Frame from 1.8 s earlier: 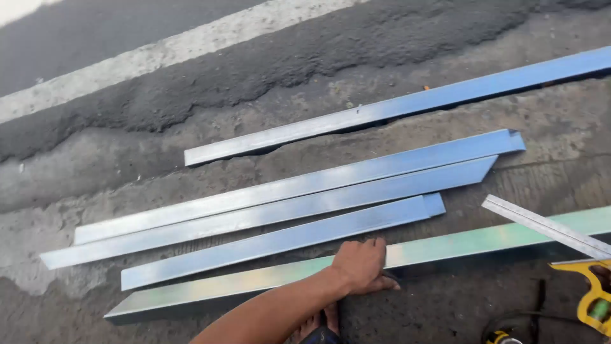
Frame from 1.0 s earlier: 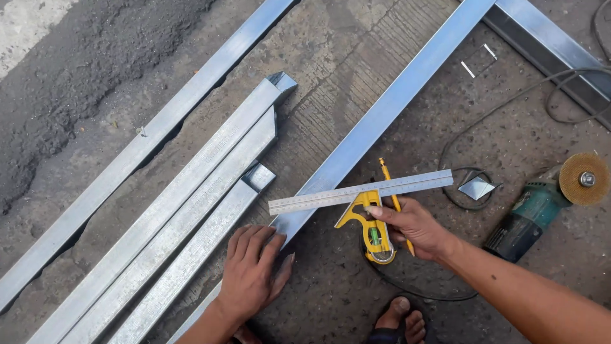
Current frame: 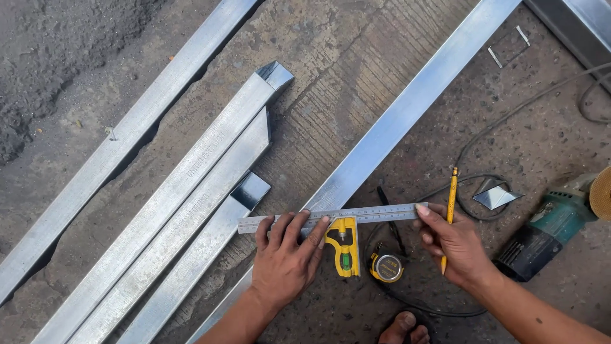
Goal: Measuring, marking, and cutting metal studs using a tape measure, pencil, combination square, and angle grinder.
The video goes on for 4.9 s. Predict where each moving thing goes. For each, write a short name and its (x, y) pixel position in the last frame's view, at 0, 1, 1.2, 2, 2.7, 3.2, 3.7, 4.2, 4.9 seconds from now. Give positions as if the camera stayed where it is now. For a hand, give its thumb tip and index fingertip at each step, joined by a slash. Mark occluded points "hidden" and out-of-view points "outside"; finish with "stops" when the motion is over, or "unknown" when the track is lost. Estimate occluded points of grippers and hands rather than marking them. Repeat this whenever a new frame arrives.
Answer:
yellow pencil: (450, 220) (451, 214) (450, 217) (443, 214) (446, 211) (450, 211) (450, 214) (451, 215) (458, 175)
right hand: (421, 209)/(422, 210) (425, 212)/(413, 212) (425, 215)/(414, 216) (416, 218)/(407, 221) (420, 210)/(413, 212) (425, 211)/(416, 211) (425, 212)/(415, 213) (424, 213)/(416, 216) (423, 177)/(411, 183)

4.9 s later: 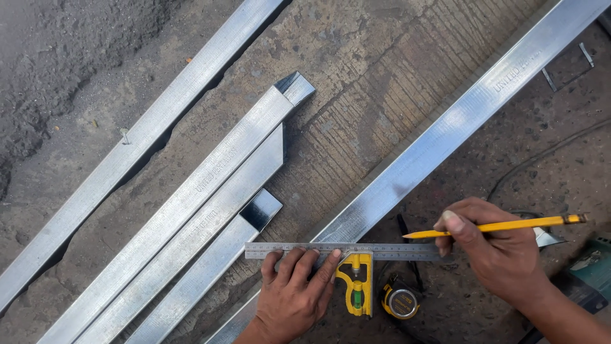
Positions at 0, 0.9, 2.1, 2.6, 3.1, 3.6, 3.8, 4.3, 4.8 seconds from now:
yellow pencil: (495, 226) (369, 238) (374, 219) (384, 222) (412, 223) (407, 224) (387, 228) (387, 227) (351, 234)
right hand: (452, 222)/(436, 225) (335, 248)/(331, 244) (349, 241)/(347, 241) (359, 242)/(361, 243) (384, 240)/(378, 240) (377, 242)/(370, 239) (358, 246)/(355, 243) (355, 246)/(359, 246) (322, 249)/(326, 248)

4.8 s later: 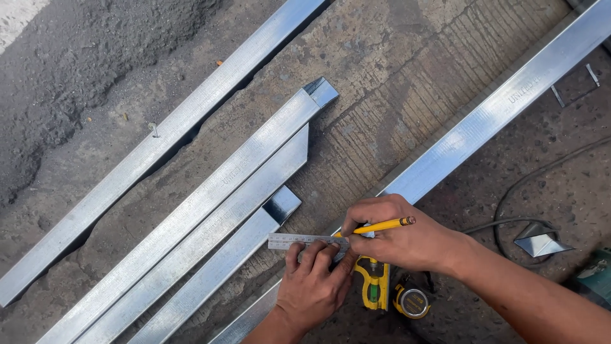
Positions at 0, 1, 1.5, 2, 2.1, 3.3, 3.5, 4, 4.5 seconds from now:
long galvanized square steel tube: (436, 163) (436, 163) (418, 174) (419, 187) (410, 183) (421, 182) stops
yellow combination square with steel ruler: (370, 263) (370, 258) (468, 192) (481, 196) (466, 207) (286, 231) (298, 236) (299, 231) (299, 231)
yellow pencil: (374, 227) (410, 251) (541, 220) (556, 237) (542, 250) (380, 263) (413, 261) (405, 265) (390, 275)
left hand: (354, 273)/(353, 249) (351, 273)/(354, 246) (288, 323)/(276, 261) (278, 335)/(272, 285) (274, 329)/(260, 288) (280, 264)/(287, 241) (290, 269)/(299, 246) (317, 293)/(308, 246) (315, 289)/(309, 246)
right hand: (347, 240)/(349, 241) (416, 250)/(419, 250) (510, 206)/(515, 243) (522, 220)/(515, 261) (507, 236)/(501, 274) (374, 272)/(361, 266) (399, 267)/(386, 271) (388, 277)/(384, 275) (368, 280)/(360, 275)

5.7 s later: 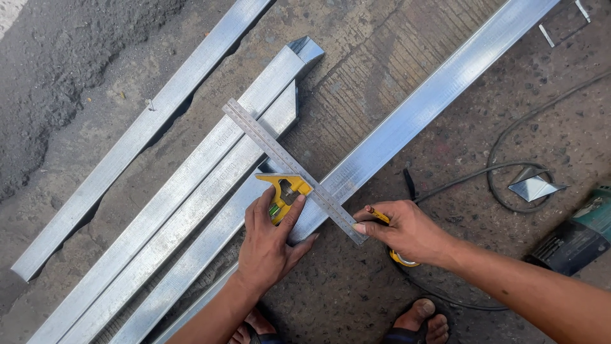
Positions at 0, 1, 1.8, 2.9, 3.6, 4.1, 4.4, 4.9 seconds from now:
yellow pencil: (384, 219) (385, 218) (415, 195) (376, 200) (377, 202) (382, 208) (398, 204) (372, 204)
right hand: (356, 226)/(349, 224) (357, 226)/(351, 222) (389, 179)/(367, 192) (349, 196)/(336, 192) (351, 199)/(339, 195) (357, 203)/(347, 204) (371, 206)/(362, 207) (346, 203)/(331, 189)

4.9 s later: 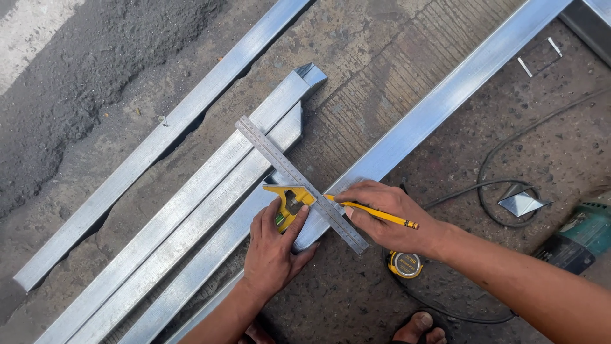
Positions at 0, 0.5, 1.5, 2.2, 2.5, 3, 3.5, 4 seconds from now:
long galvanized square steel tube: (407, 134) (407, 134) (407, 134) (391, 150) (390, 149) (393, 148) (399, 143) (399, 143)
yellow combination square with steel ruler: (297, 192) (296, 191) (295, 193) (322, 191) (412, 121) (391, 125) (309, 111) (317, 202)
yellow pencil: (371, 211) (392, 219) (409, 237) (400, 246) (460, 205) (453, 203) (555, 219) (408, 251)
left hand: (316, 247)/(306, 208) (315, 248)/(305, 207) (312, 241)/(302, 208) (270, 269)/(251, 211) (282, 289)/(259, 246) (285, 275)/(261, 249) (295, 153)/(306, 115) (318, 200)/(319, 194)
right hand: (348, 210)/(334, 197) (367, 219)/(355, 215) (384, 236)/(374, 241) (365, 238)/(353, 252) (431, 183)/(414, 190) (418, 185)/(399, 192) (494, 150)/(389, 207) (392, 244)/(381, 265)

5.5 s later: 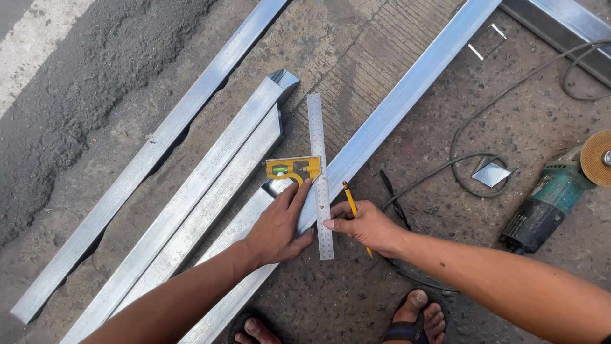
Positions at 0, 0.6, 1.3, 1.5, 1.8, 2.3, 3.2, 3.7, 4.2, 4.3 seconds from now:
yellow pencil: (357, 219) (357, 218) (356, 221) (357, 222) (357, 222) (357, 221) (363, 193) (363, 196) (361, 197) (364, 208)
right hand: (323, 222)/(327, 221) (321, 222)/(322, 218) (326, 223)/(325, 221) (327, 223)/(325, 221) (328, 224)/(325, 221) (325, 222)/(323, 220) (347, 184)/(339, 175) (348, 189)/(337, 178) (348, 193)/(337, 184) (348, 199)/(335, 191)

